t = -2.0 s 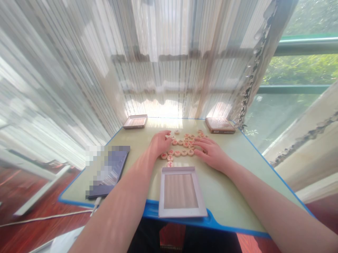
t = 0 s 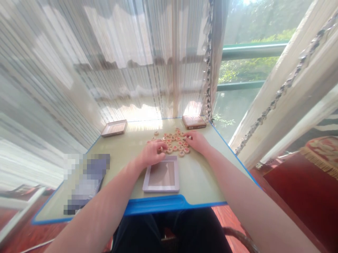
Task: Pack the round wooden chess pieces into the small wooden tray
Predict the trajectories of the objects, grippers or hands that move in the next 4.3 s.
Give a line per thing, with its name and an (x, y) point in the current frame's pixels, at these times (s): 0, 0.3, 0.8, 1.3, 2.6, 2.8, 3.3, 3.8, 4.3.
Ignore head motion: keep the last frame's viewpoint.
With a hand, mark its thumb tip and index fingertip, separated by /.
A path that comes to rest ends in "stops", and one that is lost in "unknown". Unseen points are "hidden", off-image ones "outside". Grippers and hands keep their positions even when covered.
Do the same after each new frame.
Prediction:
small shallow wooden tray: (162, 174) (162, 174) (163, 173) (163, 168) (167, 168) (166, 167) (167, 167) (166, 167) (167, 164)
left hand: (162, 153)/(167, 152) (157, 151)/(157, 149) (167, 161)/(168, 152) (165, 153)/(166, 151) (162, 152)/(165, 152) (161, 152)/(165, 152) (161, 151)/(165, 151) (159, 153)/(167, 151) (160, 150)/(166, 148)
right hand: (188, 138)/(184, 137) (185, 140)/(184, 140) (187, 138)/(186, 138) (172, 153)/(170, 151) (173, 153)/(173, 154) (173, 154)/(172, 153) (174, 154)/(171, 154) (177, 140)/(173, 139) (181, 139)/(178, 141)

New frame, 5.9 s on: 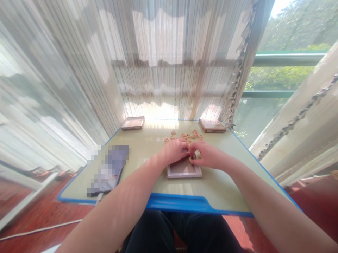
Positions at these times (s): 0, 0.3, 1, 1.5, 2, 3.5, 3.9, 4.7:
left hand: (190, 154)/(190, 153) (188, 153)/(189, 153) (189, 152)/(189, 152) (185, 150)/(191, 149) (172, 140)/(178, 140) (171, 138)/(175, 142) (176, 143)/(180, 145) (179, 148)/(183, 150)
right hand: (193, 160)/(192, 156) (193, 159)/(194, 157) (195, 159)/(192, 159) (195, 140)/(195, 143) (196, 140)/(194, 140) (197, 141)/(194, 142) (200, 141)/(196, 142) (191, 151)/(188, 148)

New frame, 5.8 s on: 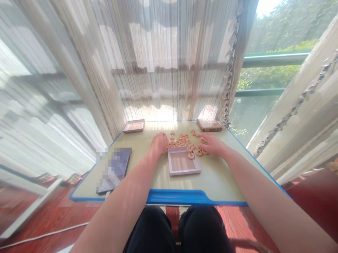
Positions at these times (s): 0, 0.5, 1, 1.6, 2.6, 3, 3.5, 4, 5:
right hand: (201, 145)/(197, 136) (203, 143)/(197, 141) (201, 142)/(198, 139) (198, 140)/(196, 137) (197, 141)/(196, 138) (198, 145)/(195, 143) (200, 145)/(198, 142) stops

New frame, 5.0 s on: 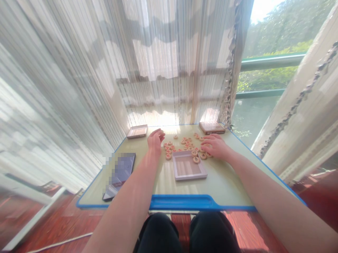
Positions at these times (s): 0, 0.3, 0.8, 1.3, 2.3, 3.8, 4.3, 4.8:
left hand: (163, 131)/(162, 129) (163, 133)/(161, 132) (167, 133)/(167, 133) (169, 133)/(170, 132) (184, 140)/(181, 138) (185, 154)/(183, 151) stops
right hand: (202, 146)/(201, 148) (203, 144)/(201, 146) (203, 142)/(202, 144) (204, 142)/(202, 143) (199, 144)/(198, 133) (197, 161)/(194, 157) stops

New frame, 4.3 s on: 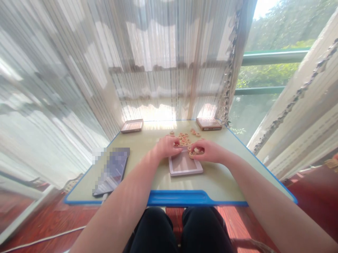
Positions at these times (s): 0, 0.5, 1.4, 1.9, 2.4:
left hand: (181, 149)/(178, 147) (180, 147)/(178, 147) (180, 137)/(182, 141) (180, 137)/(181, 143) (181, 138)/(181, 144)
right hand: (193, 156)/(191, 153) (193, 156)/(192, 153) (192, 137)/(188, 132) (192, 139)/(188, 136) (197, 138)/(193, 136)

